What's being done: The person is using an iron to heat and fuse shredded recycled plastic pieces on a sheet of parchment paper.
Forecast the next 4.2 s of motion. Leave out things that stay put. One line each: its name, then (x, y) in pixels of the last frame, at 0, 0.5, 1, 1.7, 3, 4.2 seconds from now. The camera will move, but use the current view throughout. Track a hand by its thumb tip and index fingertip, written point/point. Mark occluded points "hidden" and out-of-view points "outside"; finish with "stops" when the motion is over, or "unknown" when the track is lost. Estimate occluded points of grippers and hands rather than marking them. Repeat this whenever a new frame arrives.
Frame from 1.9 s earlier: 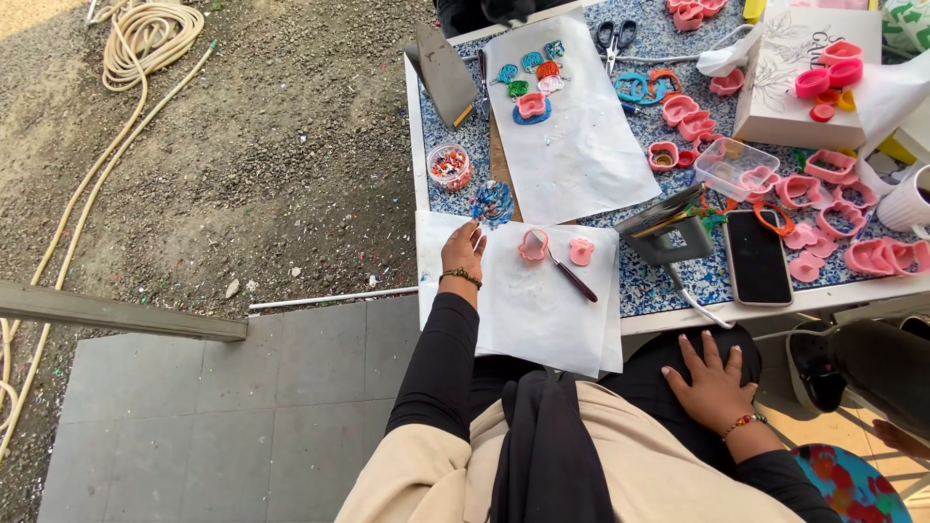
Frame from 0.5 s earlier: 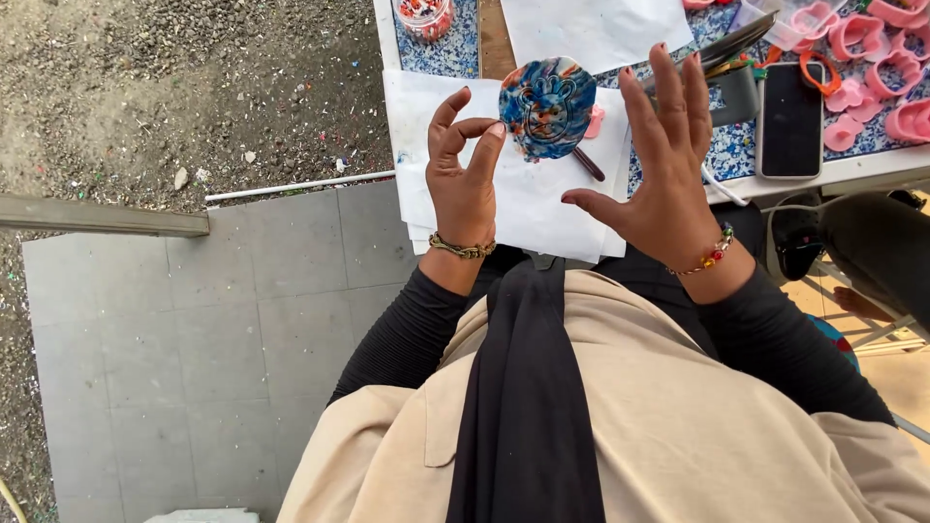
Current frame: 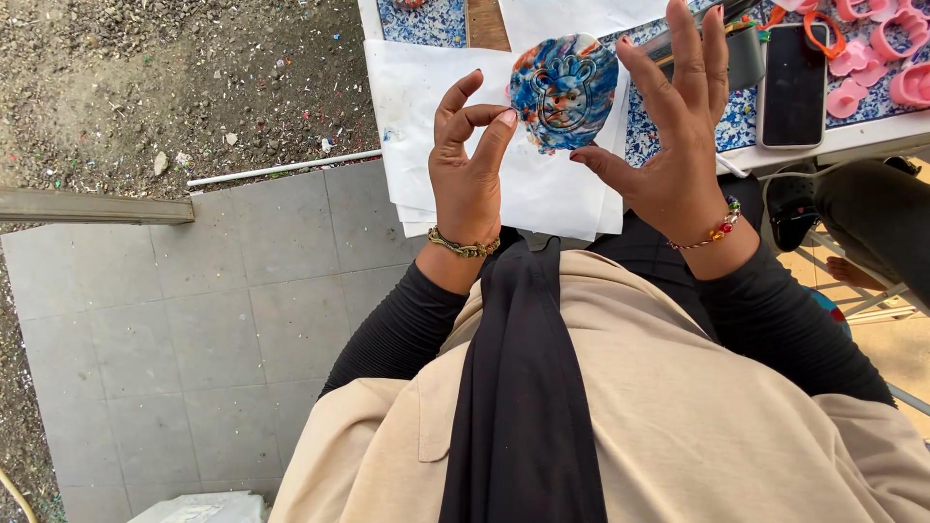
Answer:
multicolored fused plastic disc: (564, 93) (573, 96) (559, 101) (498, 83) (508, 87) (498, 106)
left hand: (508, 128)/(508, 122) (520, 131)/(518, 126) (507, 127)/(507, 122) (459, 118)/(453, 110) (470, 120)/(467, 115) (459, 135)/(459, 128)
right hand: (584, 164)/(625, 64) (593, 162)/(627, 68) (581, 177)/(629, 73) (675, 235)/(688, 204) (672, 232)/(684, 205) (670, 239)/(682, 211)

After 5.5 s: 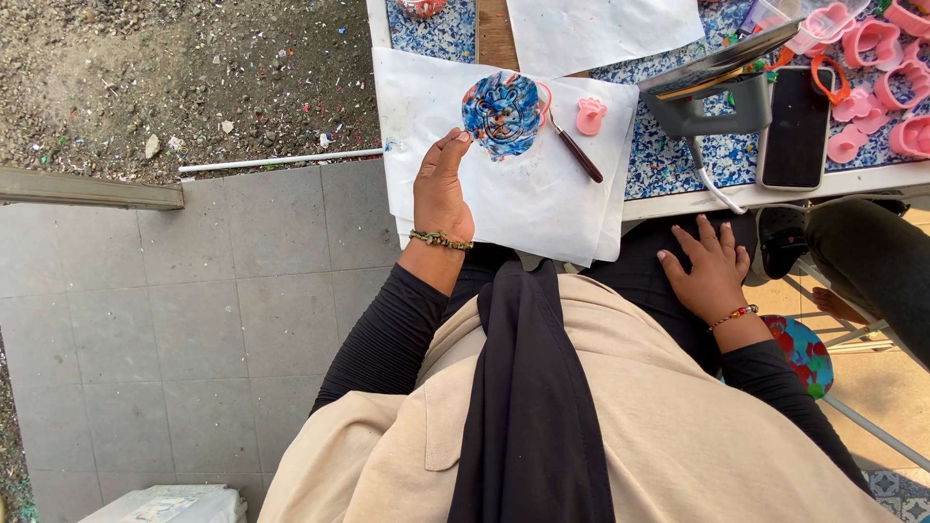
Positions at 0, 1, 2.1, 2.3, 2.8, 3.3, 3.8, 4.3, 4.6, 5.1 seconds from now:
multicolored fused plastic disc: (503, 113) (502, 115) (485, 90) (489, 90) (493, 92) (495, 93) (498, 93) (507, 96) (535, 120) (480, 154)
left hand: (464, 141)/(460, 135) (465, 143)/(461, 137) (449, 127)/(447, 123) (453, 126)/(452, 122) (455, 130)/(451, 123) (457, 131)/(453, 127) (460, 132)/(458, 129) (463, 127)/(460, 126) (473, 123)/(487, 113) (510, 123)/(517, 142)

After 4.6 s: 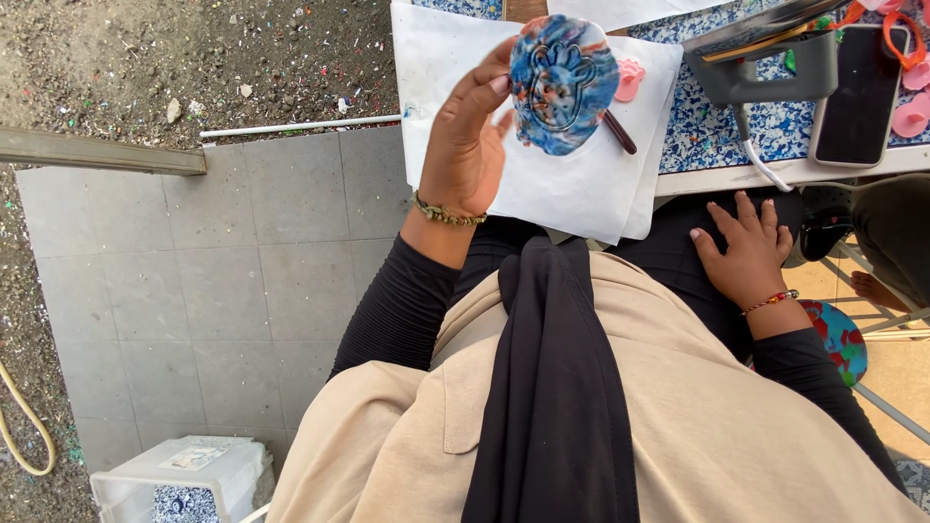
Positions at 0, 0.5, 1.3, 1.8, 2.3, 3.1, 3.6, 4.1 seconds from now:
multicolored fused plastic disc: (562, 84) (499, 123) (676, 84) outside outside outside hidden hidden
palette knife with dark handle: (615, 128) (615, 128) (615, 128) (615, 128) (615, 128) (615, 128) (615, 128) (589, 68)
left hand: (492, 89)/(507, 77) (534, 89)/(540, 111) (596, 110)/(598, 106) (551, 131)/(553, 108) (421, 186)/(417, 175) (494, 180)/(477, 143) (511, 127)/(495, 79) (570, 89)/(548, 31)
right hand: (694, 237)/(709, 209) (695, 237)/(711, 210) (688, 128)/(687, 119) outside outside (874, 229)/(900, 218) (672, 161)/(671, 133) (597, 140)/(605, 115)

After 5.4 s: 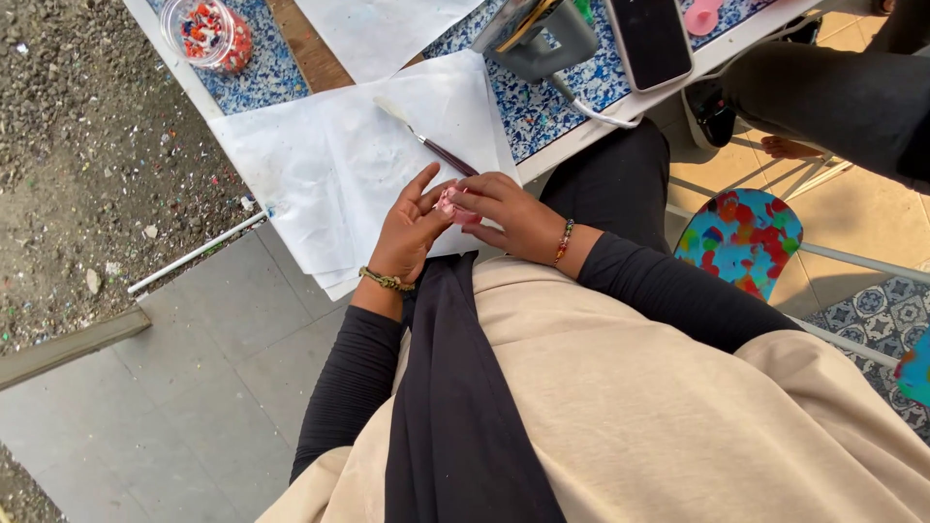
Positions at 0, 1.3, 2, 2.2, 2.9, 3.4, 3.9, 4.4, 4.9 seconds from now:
pink cookie stamp insert: (452, 199) (480, 187) (462, 209) (462, 204) (464, 202) (459, 181) (469, 193) (466, 204) (452, 202)
left hand: (448, 208)/(434, 163) (432, 222)/(442, 176) (414, 195)/(445, 177) (427, 201)/(452, 175) (430, 206)/(449, 180) (429, 206)/(443, 170) (450, 207)/(435, 182) (455, 214)/(448, 198) (439, 208)/(451, 178)
right hand: (468, 232)/(450, 197) (485, 195)/(478, 185) (474, 228)/(457, 215) (475, 220)/(458, 208) (473, 218)/(450, 205) (468, 221)/(454, 180) (481, 204)/(462, 187) (485, 199)/(462, 190) (473, 227)/(453, 201)

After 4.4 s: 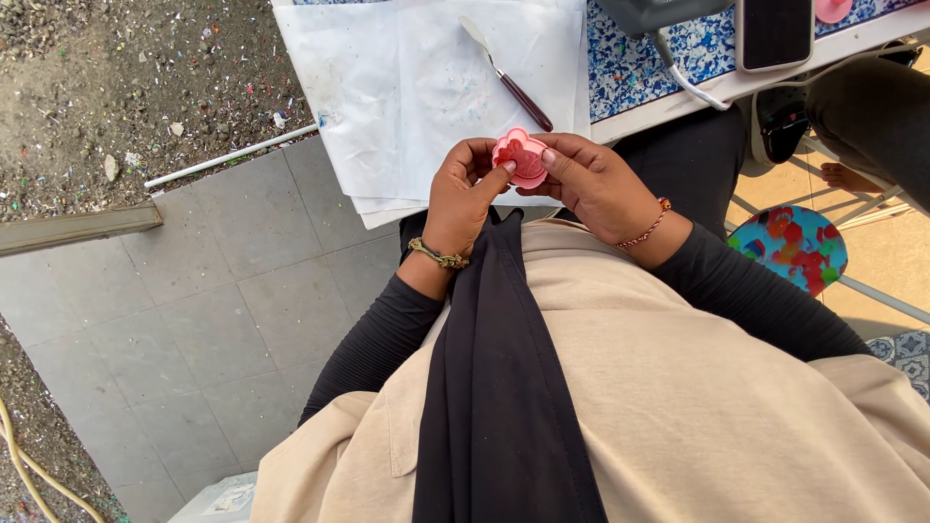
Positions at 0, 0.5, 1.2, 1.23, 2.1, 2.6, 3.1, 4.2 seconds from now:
palette knife with dark handle: (506, 78) (506, 78) (506, 78) (506, 78) (506, 78) (506, 78) (506, 78) (597, 72)
left hand: (510, 165)/(504, 148) (499, 153)/(514, 125) (504, 159)/(528, 123) (506, 161)/(529, 123) (404, 198)/(413, 186) (404, 191)/(412, 182) (388, 189)/(370, 165) (504, 203)/(503, 165)
right hand: (549, 153)/(523, 141) (532, 180)/(518, 147) (537, 171)/(531, 149) (537, 171)/(532, 147) unknown

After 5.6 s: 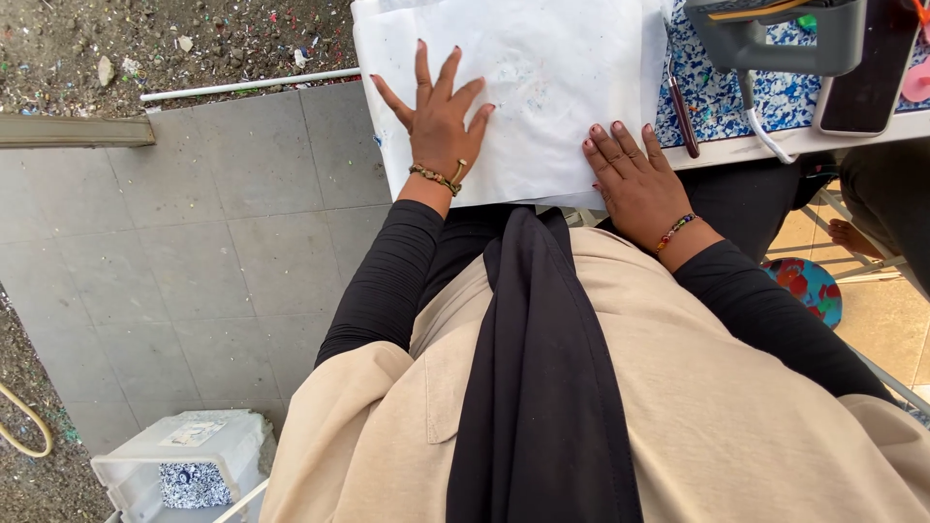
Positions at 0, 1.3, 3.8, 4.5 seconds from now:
palette knife with dark handle: (674, 87) (674, 87) (674, 87) (641, 99)
left hand: (487, 101)/(478, 79) (479, 190)/(433, 136) (493, 171)/(477, 117) (493, 179)/(492, 142)
right hand: (598, 183)/(585, 142) (601, 194)/(593, 155) (868, 116)/(865, 77) (649, 154)/(661, 104)

